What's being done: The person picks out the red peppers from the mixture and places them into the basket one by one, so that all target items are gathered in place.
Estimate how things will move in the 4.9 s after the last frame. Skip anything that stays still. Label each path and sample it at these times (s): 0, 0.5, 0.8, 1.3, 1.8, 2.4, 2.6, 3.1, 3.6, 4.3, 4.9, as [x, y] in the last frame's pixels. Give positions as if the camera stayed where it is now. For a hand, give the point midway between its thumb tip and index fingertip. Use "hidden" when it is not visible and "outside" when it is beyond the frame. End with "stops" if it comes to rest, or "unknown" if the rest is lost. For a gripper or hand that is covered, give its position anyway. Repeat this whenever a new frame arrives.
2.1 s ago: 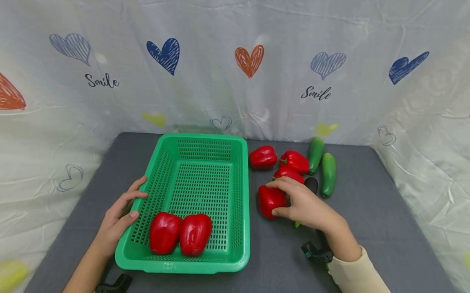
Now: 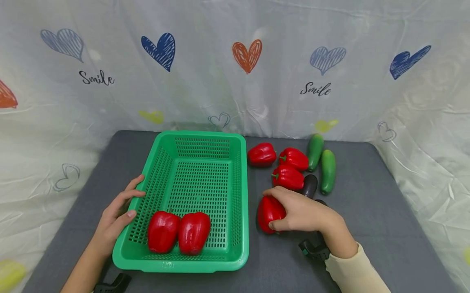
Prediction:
red bell pepper: [271, 214] [270, 211] [269, 206] [272, 201] [270, 196] [269, 187] [265, 184] [256, 178] [248, 176] [231, 170] [211, 173]
right hand: [266, 211] [265, 209] [265, 205] [266, 201] [265, 198] [262, 187] [260, 183] [251, 178] [243, 176] [223, 168] [202, 170]

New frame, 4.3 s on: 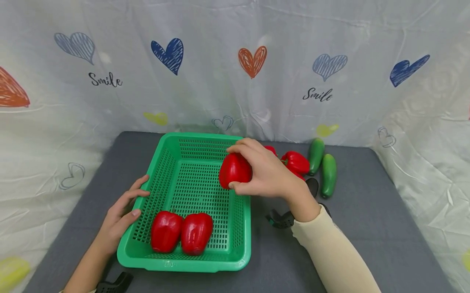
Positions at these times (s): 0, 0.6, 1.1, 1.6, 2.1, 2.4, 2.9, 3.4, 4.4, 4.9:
red bell pepper: [235, 171] [215, 174] [199, 174] [185, 179] [179, 187] [179, 192] [176, 195] stops
right hand: [227, 169] [206, 171] [193, 168] [179, 175] [173, 182] [172, 188] [169, 193] [169, 191] stops

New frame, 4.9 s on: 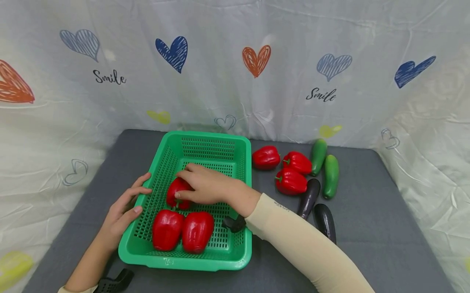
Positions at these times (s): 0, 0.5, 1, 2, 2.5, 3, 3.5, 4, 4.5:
red bell pepper: [292, 181] [292, 181] [292, 181] [292, 181] [292, 181] [292, 181] [290, 183] [286, 190] [285, 190]
right hand: [175, 188] [174, 188] [175, 185] [211, 165] [247, 166] [272, 177] [281, 184] [282, 188] [284, 189]

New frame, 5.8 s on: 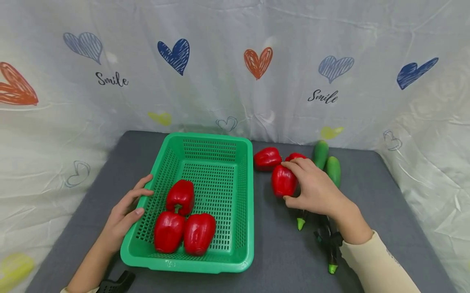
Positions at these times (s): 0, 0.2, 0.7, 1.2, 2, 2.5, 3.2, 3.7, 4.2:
red bell pepper: [284, 181] [283, 178] [274, 174] [263, 170] [245, 167] [236, 164] [214, 172] [205, 176] [204, 184]
right hand: [282, 182] [281, 180] [272, 175] [262, 170] [244, 167] [234, 165] [211, 172] [201, 176] [201, 184]

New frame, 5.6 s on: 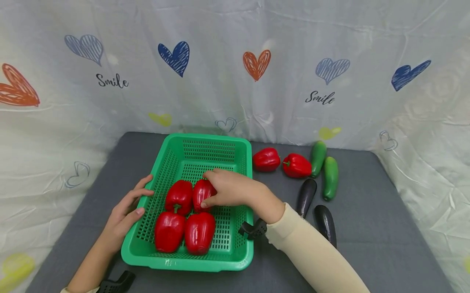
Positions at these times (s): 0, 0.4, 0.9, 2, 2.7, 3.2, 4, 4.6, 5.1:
right hand: [201, 192] [200, 190] [201, 185] [220, 161] [243, 148] [255, 150] [260, 158] [258, 164] [260, 165]

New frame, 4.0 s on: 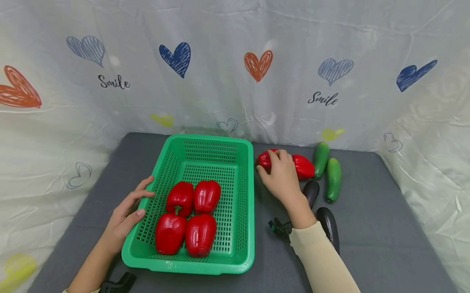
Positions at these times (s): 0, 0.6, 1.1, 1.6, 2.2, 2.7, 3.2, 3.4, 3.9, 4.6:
red bell pepper: [269, 160] [268, 160] [268, 161] [267, 162] [265, 164] [266, 163] [269, 160] [271, 158] [274, 155] [263, 147]
right hand: [262, 159] [259, 165] [261, 166] [262, 162] [261, 163] [262, 162] [265, 159] [267, 157] [269, 154] [258, 146]

